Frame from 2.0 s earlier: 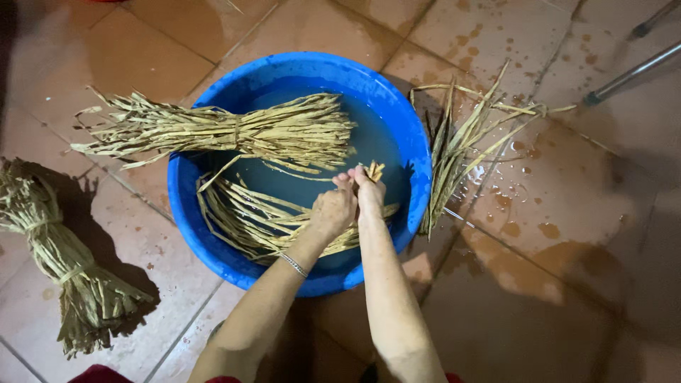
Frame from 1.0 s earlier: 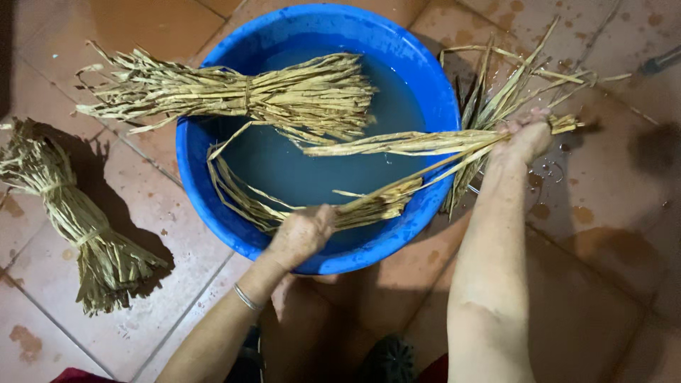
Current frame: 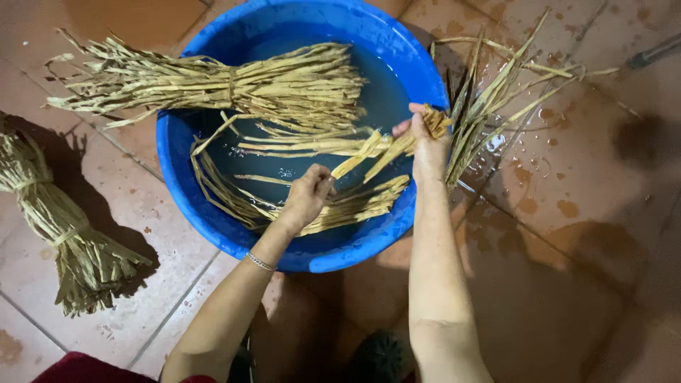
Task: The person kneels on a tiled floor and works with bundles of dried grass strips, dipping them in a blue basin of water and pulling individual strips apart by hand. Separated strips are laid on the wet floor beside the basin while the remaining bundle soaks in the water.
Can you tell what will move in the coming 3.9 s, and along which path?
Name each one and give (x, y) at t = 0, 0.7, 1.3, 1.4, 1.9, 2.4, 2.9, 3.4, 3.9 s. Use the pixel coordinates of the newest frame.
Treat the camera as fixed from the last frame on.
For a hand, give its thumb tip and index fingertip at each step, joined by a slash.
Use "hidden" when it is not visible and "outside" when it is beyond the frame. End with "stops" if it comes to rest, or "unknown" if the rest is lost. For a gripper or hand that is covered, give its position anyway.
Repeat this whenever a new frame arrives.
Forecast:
bunch of wet grass strips: (346, 147) (316, 165) (364, 155) (380, 149) (374, 139) (343, 153) (316, 154) (306, 165) (338, 161)
left hand: (333, 179)/(331, 177) (366, 145)/(365, 146) (350, 208)/(344, 206) (333, 215)/(330, 213) (251, 185)/(256, 157) (337, 181)/(342, 179) (351, 156)/(348, 163) (366, 140)/(355, 134) (366, 167)/(359, 169)
right hand: (413, 107)/(408, 103) (367, 120)/(360, 122) (444, 109)/(439, 114) (467, 107)/(466, 108) (447, 97)/(457, 95) (379, 118)/(387, 106) (360, 125)/(358, 122) (370, 117)/(367, 117) (411, 102)/(402, 109)

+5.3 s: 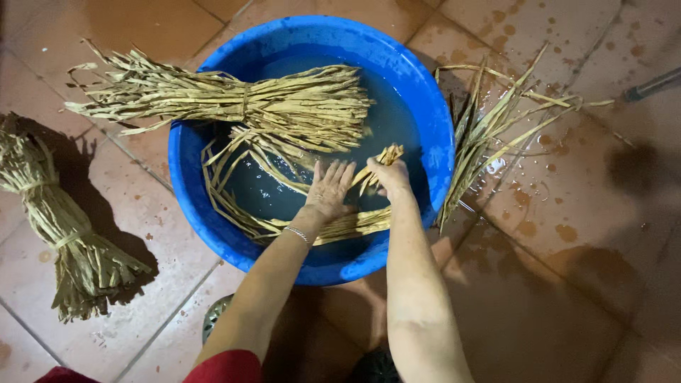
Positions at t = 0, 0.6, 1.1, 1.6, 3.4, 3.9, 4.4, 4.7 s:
bunch of wet grass strips: (303, 183) (308, 188) (291, 210) (287, 207) (545, 120) (488, 145) (499, 152) (500, 135)
bunch of long loose grass strips: (325, 230) (325, 230) (325, 230) (325, 230) (325, 230) (325, 230) (302, 220) (303, 219)
left hand: (356, 209)/(355, 157) (364, 200)/(352, 138) (331, 196)/(332, 181) (351, 169)/(341, 163) (316, 225)/(321, 197) (330, 229)/(327, 199) (339, 220)/(328, 201) (339, 199)/(332, 198)
right hand: (364, 152)/(371, 152) (362, 144)/(362, 138) (341, 145)/(358, 135) (356, 153)/(368, 142) (505, 165)/(512, 148) (429, 231)/(438, 221) (473, 200)/(464, 197) (413, 179)/(410, 177)

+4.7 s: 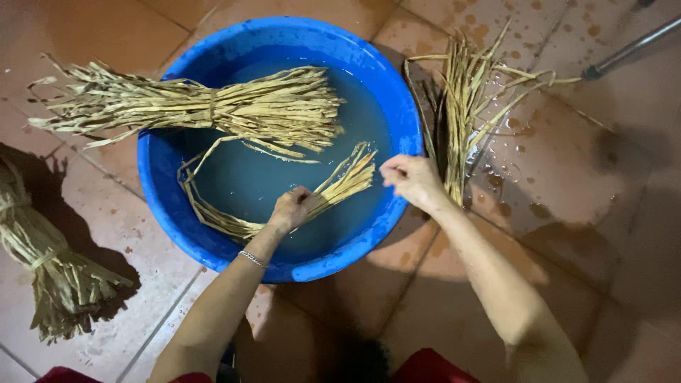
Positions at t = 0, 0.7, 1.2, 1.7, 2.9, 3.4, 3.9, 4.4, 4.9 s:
bunch of long loose grass strips: (282, 218) (288, 225) (292, 226) (294, 229) (309, 218) (328, 215) (331, 216) stops
left hand: (319, 197)/(313, 197) (314, 203)/(310, 205) (356, 176)/(350, 167) (349, 164)/(351, 175) (386, 169)/(378, 170) (364, 226)/(357, 219) (286, 223)/(293, 214) (352, 178)/(352, 175) (362, 156)/(364, 162)
right hand: (388, 170)/(384, 168) (351, 155)/(343, 149) (356, 165)/(350, 159) (357, 159)/(355, 157) (408, 113)/(396, 124) (493, 120)/(488, 114) (454, 122)/(438, 131) (407, 146)/(408, 152) (380, 140)/(376, 138)

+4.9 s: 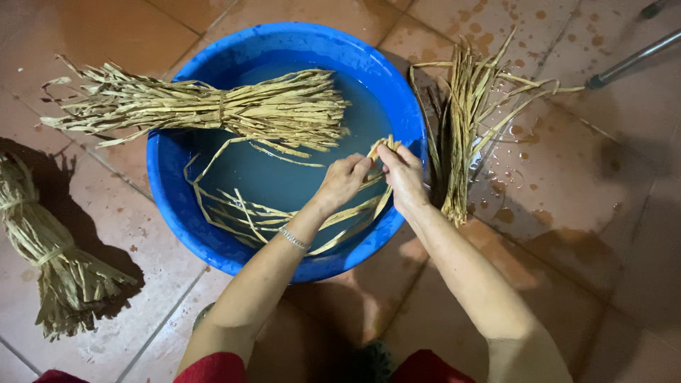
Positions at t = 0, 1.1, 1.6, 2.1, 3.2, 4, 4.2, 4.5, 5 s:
bunch of long loose grass strips: (340, 221) (352, 210) (342, 215) (342, 228) (340, 225) (351, 203) (351, 199) (357, 193) (320, 229)
left hand: (367, 160)/(369, 166) (327, 245)/(326, 240) (334, 188)/(333, 179) (352, 177)/(354, 177) (375, 158)/(375, 162) (364, 225)/(362, 222) (349, 236)/(348, 231) (304, 238)/(304, 230) (334, 170)/(330, 159)
right hand: (385, 145)/(381, 143) (496, 133)/(495, 129) (430, 142)/(419, 148) (395, 147)/(400, 143) (384, 135)/(377, 143) (455, 117)/(449, 119) (476, 122)/(471, 122) (500, 121)/(496, 119) (361, 157)/(361, 156)

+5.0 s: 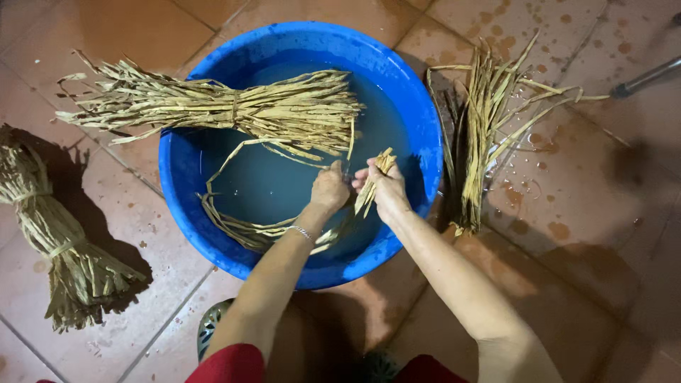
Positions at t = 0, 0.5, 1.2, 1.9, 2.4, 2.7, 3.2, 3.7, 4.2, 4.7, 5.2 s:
bunch of long loose grass strips: (330, 232) (339, 224) (327, 226) (344, 210) (341, 231) (343, 230) (363, 236) (370, 238) (362, 232) (350, 233) (370, 203)
left hand: (346, 173)/(342, 161) (354, 185)/(356, 188) (385, 194)/(382, 193) (272, 169)/(261, 150) (267, 161)/(249, 139) (282, 163)/(278, 167) (239, 100)/(223, 78) (368, 192)/(361, 188) (369, 187)/(372, 189) (387, 175)/(390, 182) (336, 235)/(336, 235)
right hand: (374, 160)/(375, 159) (391, 147)/(387, 149) (410, 147)/(405, 151) (437, 131)/(440, 132) (384, 157)/(380, 164) (397, 149)/(391, 158) (416, 138)/(407, 147) (422, 148)/(415, 156) (400, 149)/(399, 151) (410, 141)/(405, 143) (483, 126)/(477, 131)

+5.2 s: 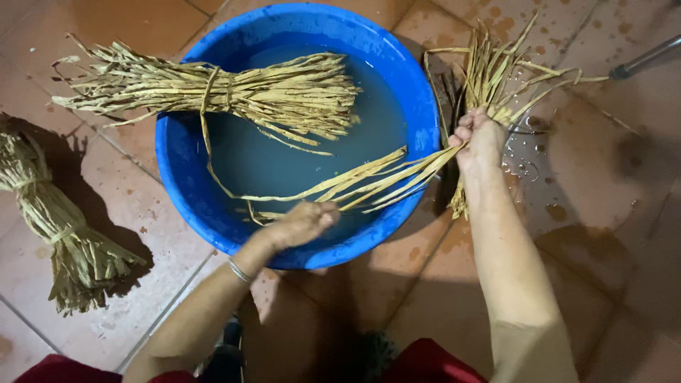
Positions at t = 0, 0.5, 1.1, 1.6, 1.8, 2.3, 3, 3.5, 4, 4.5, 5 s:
bunch of long loose grass strips: (367, 186) (364, 224) (356, 227) (341, 202) (350, 193) (386, 170) (362, 215) (362, 217) (346, 218) (376, 183) (400, 164)
left hand: (334, 218)/(333, 219) (365, 176)/(358, 168) (377, 154)/(380, 162) (394, 149)/(396, 154) (395, 179)/(394, 182) (322, 226)/(321, 219) (329, 177)/(333, 171) (319, 150)/(317, 147) (382, 147)/(386, 158) (399, 192)/(397, 187) (284, 219)/(286, 206)
right hand: (481, 107)/(475, 112) (414, 136)/(411, 148) (383, 141)/(388, 142) (415, 102)/(409, 110) (458, 97)/(450, 100) (511, 105)/(505, 106) (433, 146)/(421, 156) (406, 143)/(411, 145) (391, 128)/(382, 134) (472, 102)/(468, 105) (526, 92)/(516, 101)

